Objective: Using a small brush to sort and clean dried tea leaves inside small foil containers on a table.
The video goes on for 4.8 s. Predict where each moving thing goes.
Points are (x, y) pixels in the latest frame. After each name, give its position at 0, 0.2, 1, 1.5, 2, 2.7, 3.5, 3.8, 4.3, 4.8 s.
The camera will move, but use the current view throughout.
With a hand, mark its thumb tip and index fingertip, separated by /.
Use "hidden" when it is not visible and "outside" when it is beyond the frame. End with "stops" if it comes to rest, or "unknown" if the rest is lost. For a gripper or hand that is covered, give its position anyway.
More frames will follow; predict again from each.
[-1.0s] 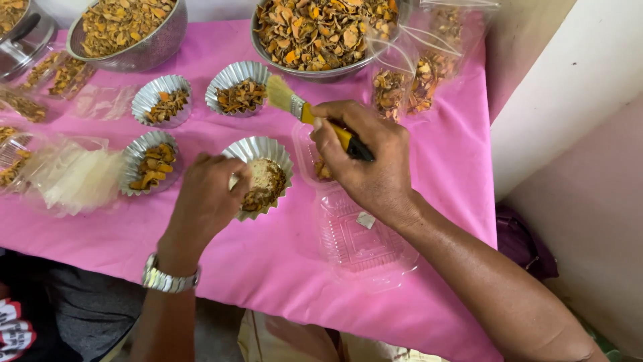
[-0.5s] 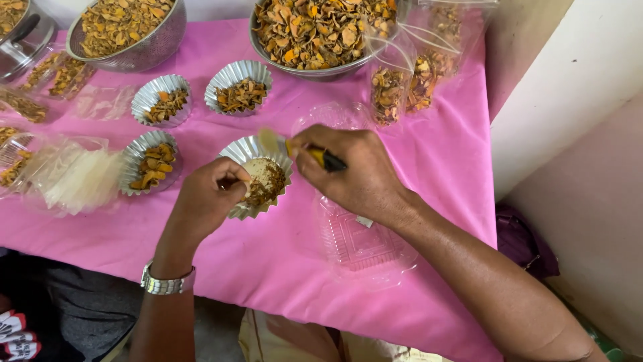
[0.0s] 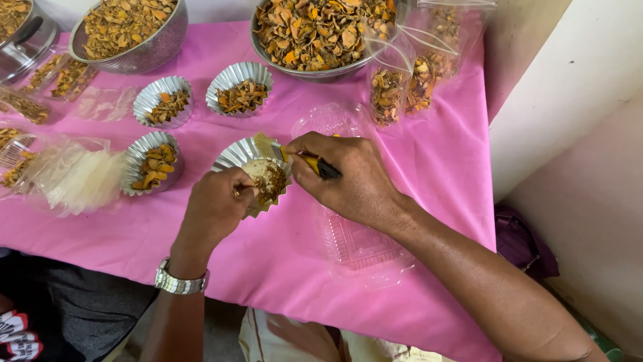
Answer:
small brush with yellow and black handle: (298, 158) (295, 163) (267, 178) (271, 181) (281, 181) (286, 181) (312, 129) (305, 136) (289, 169) (287, 180)
left hand: (253, 192)/(254, 191) (245, 192)/(251, 184) (229, 158)/(229, 164) (231, 158)/(230, 161) (242, 176)/(236, 163) (240, 176)/(238, 161) (253, 184)/(260, 175) (255, 183)/(255, 179) (244, 178)/(245, 179) (233, 179)/(233, 176)
right hand: (294, 158)/(289, 150) (295, 165)/(290, 158) (267, 185)/(257, 177) (271, 190)/(264, 179) (279, 185)/(276, 176) (283, 185)/(279, 178) (310, 134)/(303, 118) (302, 144)/(297, 128) (285, 174)/(280, 163) (283, 183)/(280, 173)

